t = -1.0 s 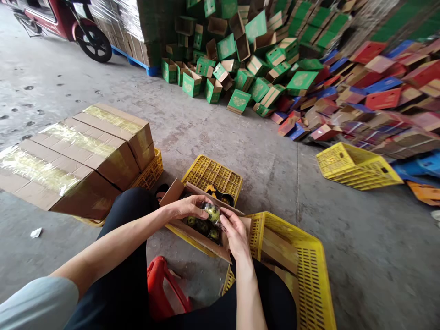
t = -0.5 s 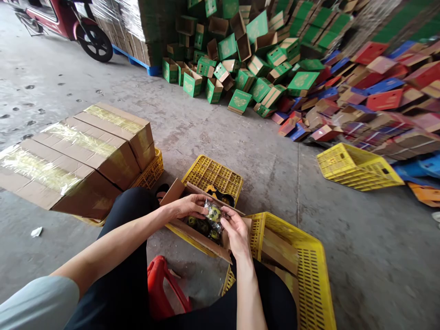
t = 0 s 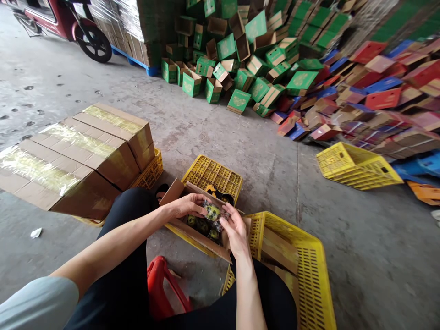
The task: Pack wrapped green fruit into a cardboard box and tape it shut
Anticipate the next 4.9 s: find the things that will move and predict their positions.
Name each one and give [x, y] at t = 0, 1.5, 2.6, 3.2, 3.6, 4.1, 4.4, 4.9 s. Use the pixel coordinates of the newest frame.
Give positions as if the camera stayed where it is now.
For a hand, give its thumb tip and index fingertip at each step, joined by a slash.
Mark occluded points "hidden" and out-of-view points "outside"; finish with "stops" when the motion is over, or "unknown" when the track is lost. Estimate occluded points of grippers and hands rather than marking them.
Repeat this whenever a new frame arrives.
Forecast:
left hand: [207, 214]/[211, 203] [210, 217]/[216, 206] [210, 214]/[214, 203] [207, 218]/[214, 202] [205, 207]/[210, 202] [191, 205]/[195, 206] [187, 205]/[192, 203] [191, 204]/[195, 204]
right hand: [221, 216]/[226, 203] [219, 218]/[219, 207] [223, 220]/[220, 223] [224, 215]/[223, 213] [221, 215]/[219, 215] [220, 214]/[219, 215] [218, 212]/[215, 212] [216, 212]/[214, 210]

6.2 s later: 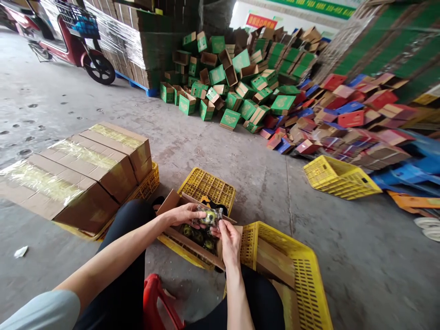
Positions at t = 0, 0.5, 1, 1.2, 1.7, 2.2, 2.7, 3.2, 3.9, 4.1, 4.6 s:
plastic-wrapped green fruit: [210, 217] [203, 221] [199, 227] [198, 226] [201, 224] [204, 218] [204, 222] [207, 216] [205, 213] [202, 216] [203, 218]
left hand: [207, 215]/[210, 213] [195, 224]/[198, 220] [188, 224]/[194, 220] [187, 223]/[192, 221] [190, 222]/[191, 219] [191, 213]/[193, 212] [196, 220]/[199, 207] [199, 215]/[202, 202] [197, 212]/[204, 205] [199, 220]/[208, 209] [200, 221]/[208, 213]
right hand: [219, 220]/[216, 219] [214, 229]/[211, 228] [210, 235]/[210, 228] [208, 236]/[209, 229] [211, 234]/[213, 229] [216, 222]/[217, 223] [217, 228]/[217, 224] [220, 223]/[220, 211] [209, 219]/[205, 211] [210, 218]/[201, 214] [213, 218]/[211, 214]

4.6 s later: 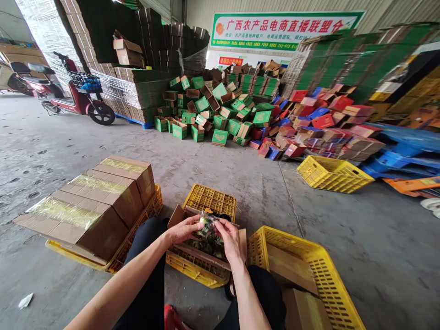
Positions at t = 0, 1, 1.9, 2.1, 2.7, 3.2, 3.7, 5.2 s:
plastic-wrapped green fruit: [207, 224] [209, 221] [207, 222] [211, 220] [199, 217] [200, 219] [189, 226] hidden
left hand: [204, 226]/[210, 219] [202, 224]/[206, 216] [199, 214]/[197, 215] [200, 220]/[201, 217] [201, 219]/[202, 217] [202, 225]/[205, 216] [189, 230]/[190, 222] [190, 228]/[197, 226]
right hand: [215, 221]/[213, 219] [218, 222]/[217, 218] [217, 223]/[217, 222] [219, 223]/[220, 222] [208, 230]/[204, 225] [210, 227]/[208, 220] [200, 243]/[198, 246] unknown

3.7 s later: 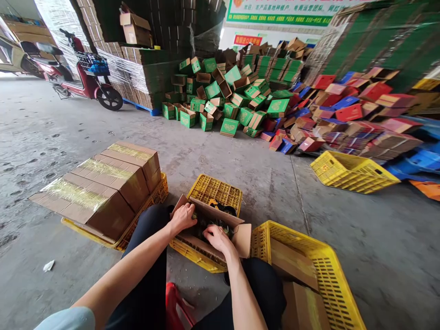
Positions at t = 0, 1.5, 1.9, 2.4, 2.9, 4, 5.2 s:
plastic-wrapped green fruit: hidden hidden hidden [213, 223] [209, 215] stops
left hand: [195, 219]/[195, 212] [195, 218]/[202, 216] [195, 217]/[205, 213] [209, 216]/[208, 218] [204, 203]/[199, 212] [205, 212]/[205, 207] [205, 209]/[208, 204]

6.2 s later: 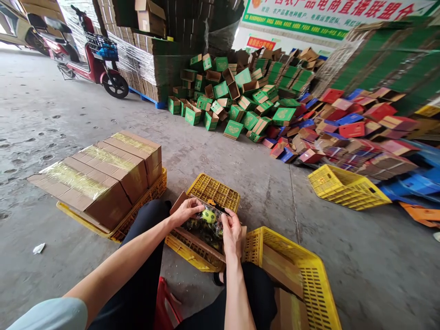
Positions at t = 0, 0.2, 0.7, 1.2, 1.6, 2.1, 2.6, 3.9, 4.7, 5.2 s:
left hand: [206, 206]/[200, 209] [206, 207]/[201, 209] [204, 206]/[200, 208] [205, 207]/[200, 208] [205, 210]/[205, 199] [206, 214]/[208, 210] [202, 201]/[208, 202] [203, 205]/[206, 210] [204, 222]/[207, 207] [191, 214]/[198, 204]
right hand: [224, 213]/[225, 209] [225, 213]/[223, 210] [221, 216]/[218, 213] [221, 215]/[219, 211] [219, 217]/[216, 213] [216, 216]/[213, 211] [218, 220]/[217, 213] [218, 219]/[217, 216] [217, 217]/[216, 214] [198, 234]/[200, 236]

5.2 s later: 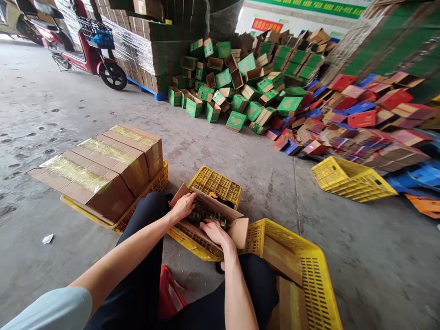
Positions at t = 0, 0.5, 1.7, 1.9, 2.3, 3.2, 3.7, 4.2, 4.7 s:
plastic-wrapped green fruit: hidden [209, 220] [212, 213] [210, 211] [211, 210] [212, 207] [208, 210] [213, 208] [212, 209]
left hand: [194, 207]/[200, 197] [203, 207]/[207, 202] [207, 210]/[203, 208] [207, 204]/[201, 208] [208, 205]/[209, 205] [209, 214]/[212, 208] [210, 217]/[208, 204] [207, 203]/[209, 203] [207, 209]/[206, 202]
right hand: [201, 226]/[202, 229] [220, 214]/[218, 220] [222, 210]/[221, 208] [221, 210]/[219, 207] [219, 211]/[217, 209] [219, 210]/[220, 204] [215, 210]/[215, 204] [222, 210]/[223, 209] [220, 209]/[221, 202]

